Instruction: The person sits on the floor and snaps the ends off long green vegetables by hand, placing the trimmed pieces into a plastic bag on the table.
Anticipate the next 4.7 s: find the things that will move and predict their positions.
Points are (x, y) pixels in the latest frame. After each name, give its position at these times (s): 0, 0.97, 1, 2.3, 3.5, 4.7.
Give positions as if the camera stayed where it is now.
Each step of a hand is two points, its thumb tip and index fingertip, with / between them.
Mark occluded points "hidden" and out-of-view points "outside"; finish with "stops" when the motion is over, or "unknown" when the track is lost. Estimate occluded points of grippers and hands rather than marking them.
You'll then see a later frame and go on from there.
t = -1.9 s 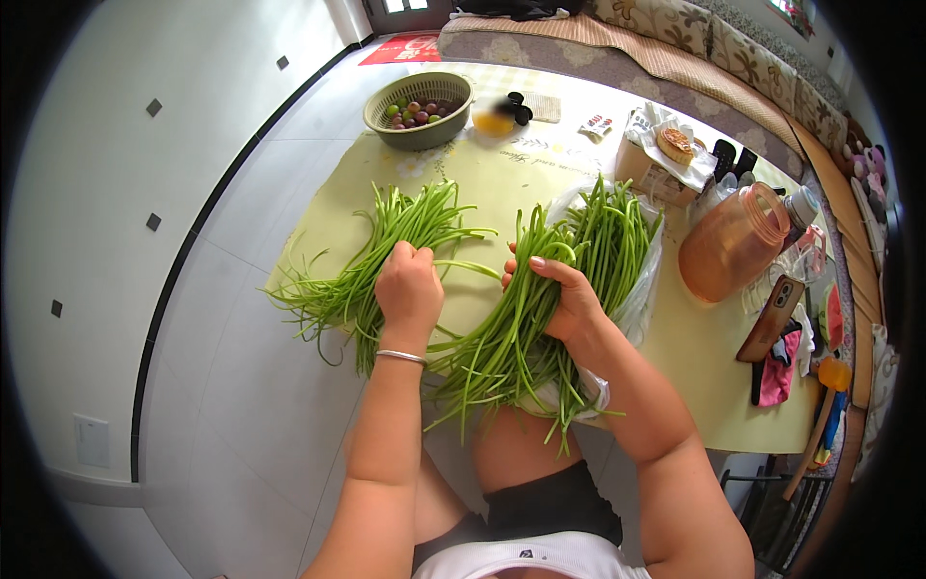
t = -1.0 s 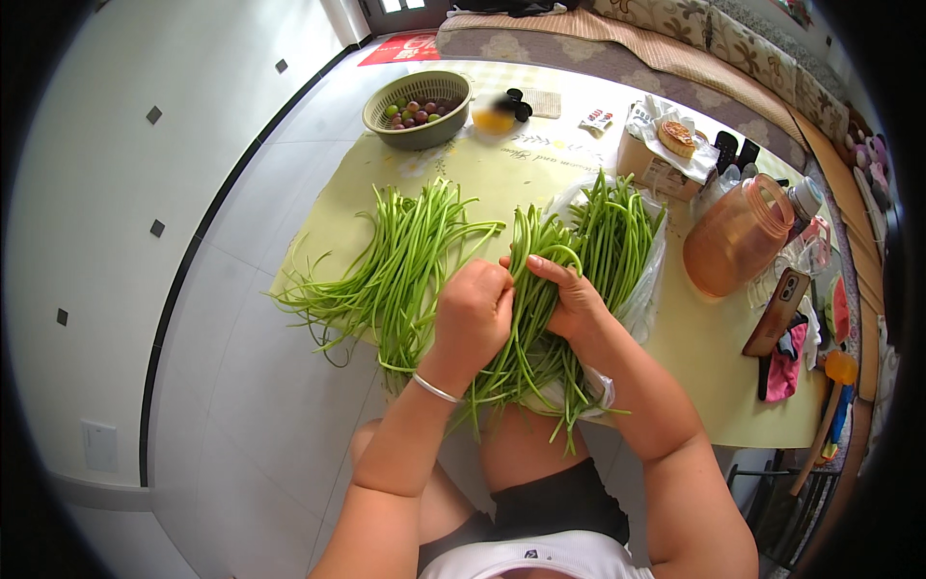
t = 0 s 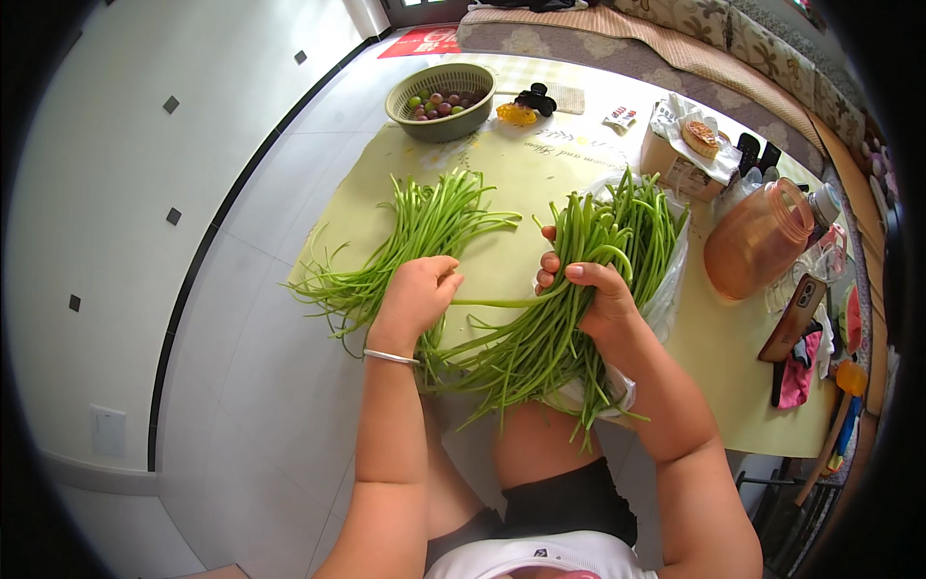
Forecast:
thick bunch of garlic scapes: (553, 321) (569, 314) (571, 313) (554, 312) stops
loose pile of garlic scapes: (405, 249) (383, 246) (383, 246) (374, 253) stops
left hand: (455, 277)/(451, 264) (408, 283)/(377, 231) (400, 282)/(377, 232) (400, 245)/(396, 238) (449, 249)/(441, 237) (407, 247)/(402, 244)
right hand: (572, 272)/(545, 232) (595, 253)/(556, 224) (601, 252)/(559, 222) (568, 258)/(543, 242) (564, 256)/(545, 245) (563, 256)/(536, 248)

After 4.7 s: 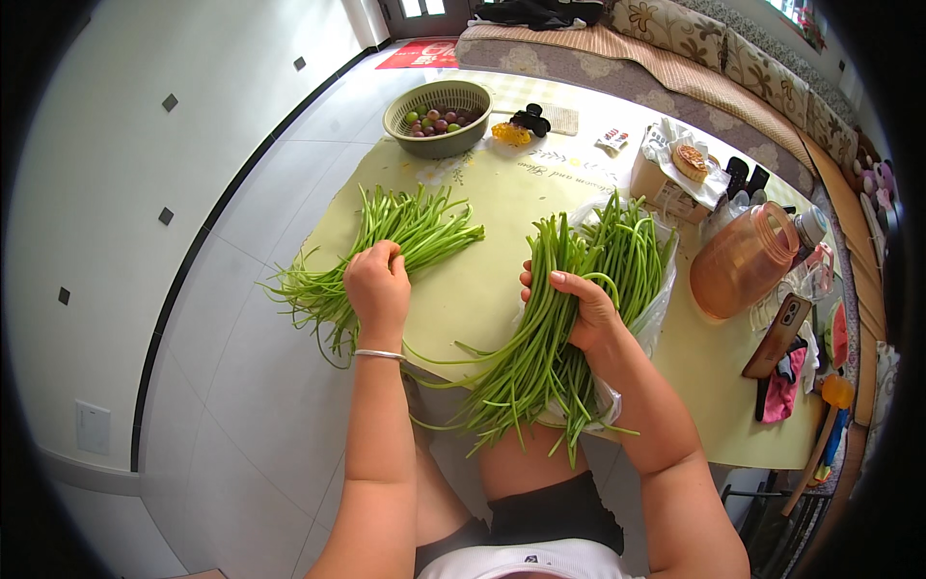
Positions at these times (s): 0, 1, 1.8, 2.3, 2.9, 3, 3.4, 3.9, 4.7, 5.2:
thick bunch of garlic scapes: (546, 333) (567, 328) (568, 348) (520, 395) (576, 340) (578, 342) (565, 362) (586, 357) (586, 354) (576, 351)
translucent white plastic bag: (654, 307) (654, 307) (654, 307) (549, 291) (547, 280) (556, 270) (543, 295) (548, 301) (542, 272) (534, 276)
left hand: (401, 260)/(397, 257) (533, 332)/(536, 327) (504, 292)/(497, 269) (542, 315)/(546, 309) (543, 302)/(548, 281) (552, 304)/(554, 284) (522, 251)/(539, 242) (553, 275)/(565, 256) (549, 293)/(554, 268) (523, 295)/(528, 307)
right hand: (554, 275)/(527, 267) (555, 265)/(522, 269) (560, 289)/(530, 261) (659, 227)/(609, 217) (613, 243)/(618, 234) (607, 251)/(617, 232) (595, 290)/(614, 243) (593, 268)/(597, 239) (562, 256)/(580, 227) (575, 255)/(607, 230)

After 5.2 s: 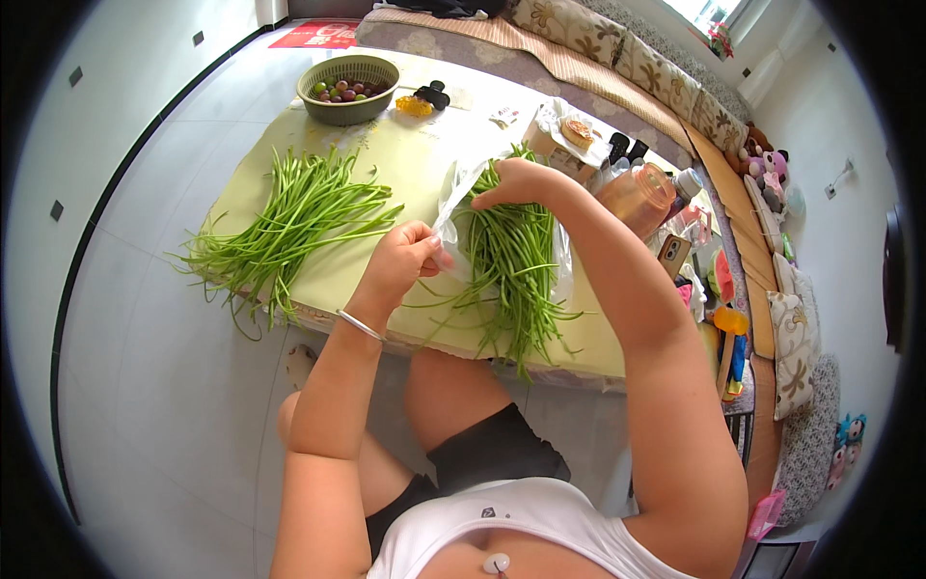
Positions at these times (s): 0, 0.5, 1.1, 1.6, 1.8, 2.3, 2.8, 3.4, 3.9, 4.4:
thick bunch of garlic scapes: (512, 258) (518, 223) stops
translucent white plastic bag: (451, 217) (452, 204) (452, 212) (470, 186) stops
left hand: (439, 237)/(443, 248) (450, 246)/(442, 248) (455, 267)/(450, 276) (433, 266)/(421, 272) (368, 219)/(359, 223) (336, 240)/(333, 232) (371, 227)/(370, 224) (374, 247)/(358, 236) (413, 250)/(409, 248) (328, 231)/(328, 226)
right hand: (478, 207)/(504, 188) (490, 200)/(494, 198) (543, 312)/(539, 301) (477, 237)/(476, 221) (445, 208)/(423, 212) (419, 248)/(403, 254) (426, 239)/(406, 246) (433, 229)/(411, 238) (436, 227)/(416, 235) (436, 227)/(420, 239)

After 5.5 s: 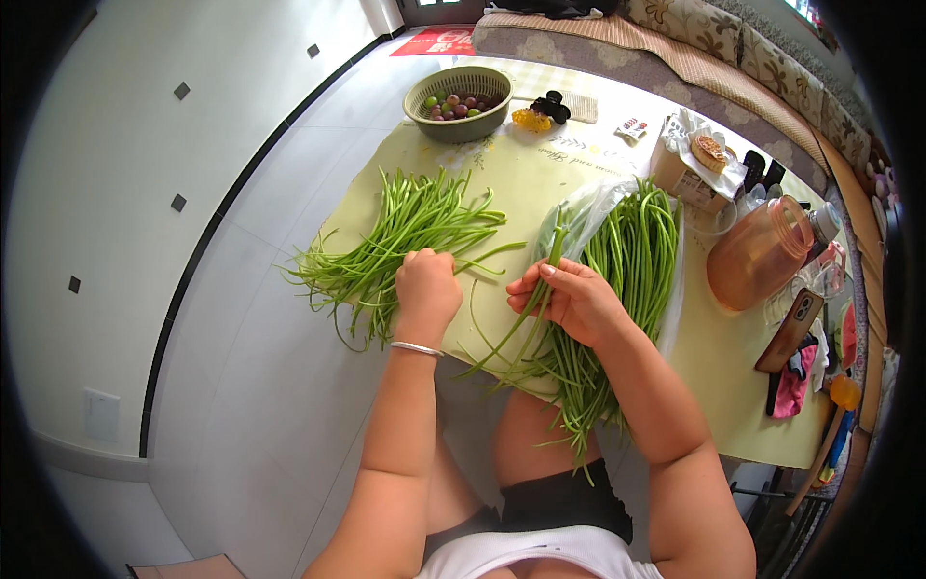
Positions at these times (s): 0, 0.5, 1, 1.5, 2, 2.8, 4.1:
left hand: (451, 272)/(445, 270) (499, 290)/(496, 288) (456, 267)/(446, 267) (512, 299)/(503, 300) (487, 381)/(488, 384) (474, 391)/(481, 375) (468, 392)/(472, 370)
right hand: (546, 263)/(529, 275) (543, 266)/(525, 270) (541, 267)/(529, 272) (544, 266)/(537, 263) (543, 266)/(530, 257) (544, 264)/(531, 255) (699, 285)/(706, 254)

